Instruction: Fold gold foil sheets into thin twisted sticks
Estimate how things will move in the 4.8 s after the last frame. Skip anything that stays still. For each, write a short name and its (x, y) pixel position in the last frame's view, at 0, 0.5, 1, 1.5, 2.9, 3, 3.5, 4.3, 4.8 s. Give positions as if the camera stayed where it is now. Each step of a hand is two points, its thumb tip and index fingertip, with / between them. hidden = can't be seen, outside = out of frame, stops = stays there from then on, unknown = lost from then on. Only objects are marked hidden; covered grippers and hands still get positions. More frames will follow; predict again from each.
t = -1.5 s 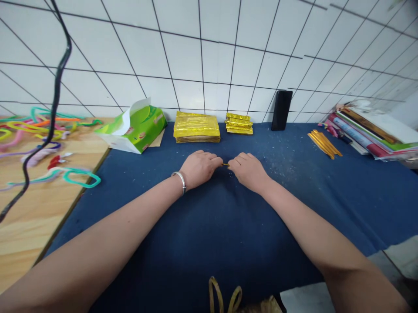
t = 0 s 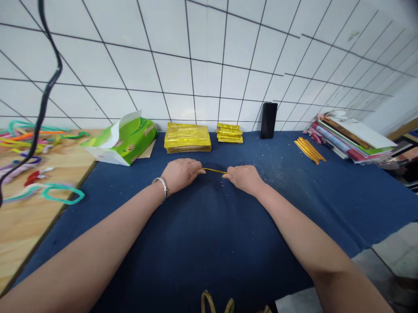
left hand: (204, 171)/(197, 172) (211, 176)/(212, 175) (210, 176)/(210, 179) (200, 172)/(210, 170) (210, 175)/(209, 177) (209, 173)/(206, 176) (205, 175)/(207, 175) (200, 173)/(210, 171) (204, 171)/(202, 170)
right hand: (225, 175)/(232, 175) (222, 177)/(230, 177) (219, 176)/(223, 179) (225, 174)/(231, 174) (219, 176)/(223, 178) (220, 175)/(224, 176) (222, 174)/(223, 172) (224, 175)/(223, 174) (227, 174)/(227, 173)

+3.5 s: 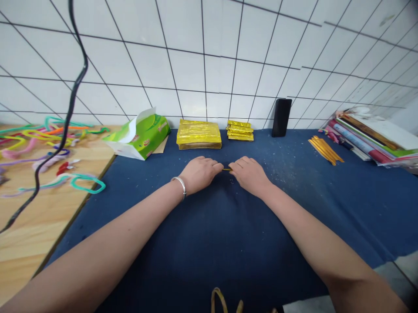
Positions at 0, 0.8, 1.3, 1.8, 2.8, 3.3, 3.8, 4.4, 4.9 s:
folded gold foil strip: (227, 170) (226, 170) (225, 168) (226, 168) (229, 173) (227, 181) (226, 182) (226, 182) (228, 170)
left hand: (216, 172)/(218, 173) (211, 170)/(221, 169) (215, 168)/(212, 167) (215, 170)/(206, 169) (221, 177)/(221, 177) (222, 181)/(220, 182) (221, 182)/(220, 183) (222, 182)/(220, 183) (212, 172)/(221, 169)
right hand: (233, 172)/(233, 170) (235, 173)/(233, 172) (237, 172)/(237, 171) (238, 172)/(246, 172) (231, 176)/(234, 173) (231, 180)/(233, 183) (231, 181)/(232, 183) (231, 181)/(232, 182) (239, 172)/(236, 170)

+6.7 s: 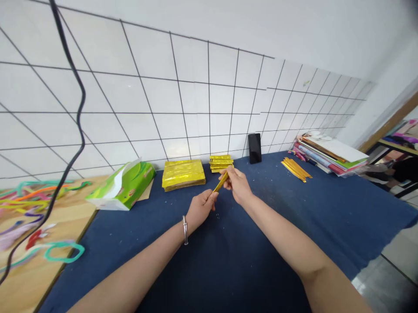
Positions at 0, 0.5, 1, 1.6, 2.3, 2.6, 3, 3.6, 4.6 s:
folded gold foil strip: (220, 183) (221, 188) (220, 189) (214, 185) (210, 192) stops
left hand: (216, 193)/(215, 204) (220, 200)/(222, 208) (219, 199)/(227, 202) (215, 194)/(219, 200) (201, 187)/(202, 179) (205, 189)/(202, 180) (204, 189)/(201, 181) (204, 190)/(201, 184) (202, 187)/(202, 183)
right hand: (230, 168)/(223, 172) (228, 170)/(222, 178) (228, 171)/(220, 179) (218, 180)/(216, 186) (210, 189)/(210, 192) (211, 190)/(211, 192) (212, 190)/(215, 188) (215, 191)/(215, 189) (215, 191)/(211, 186)

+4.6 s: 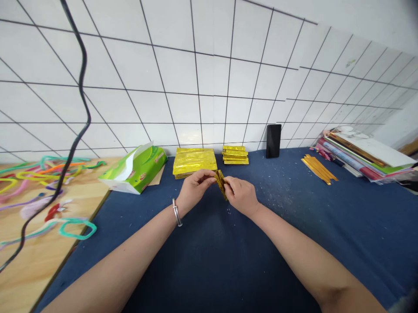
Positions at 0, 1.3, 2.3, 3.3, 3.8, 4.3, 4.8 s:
folded gold foil strip: (221, 184) (219, 183) (216, 169) (220, 177) stops
left hand: (215, 180)/(215, 176) (215, 180)/(213, 177) (204, 170)/(202, 167) (217, 183)/(214, 180) (217, 184)/(216, 180) (217, 181)/(215, 179) (214, 181)/(214, 180)
right hand: (228, 186)/(225, 180) (226, 187)/(222, 182) (237, 176)/(238, 167) (237, 175)/(234, 173) (236, 175)/(233, 175) (234, 176)/(231, 176) (232, 178)/(229, 177)

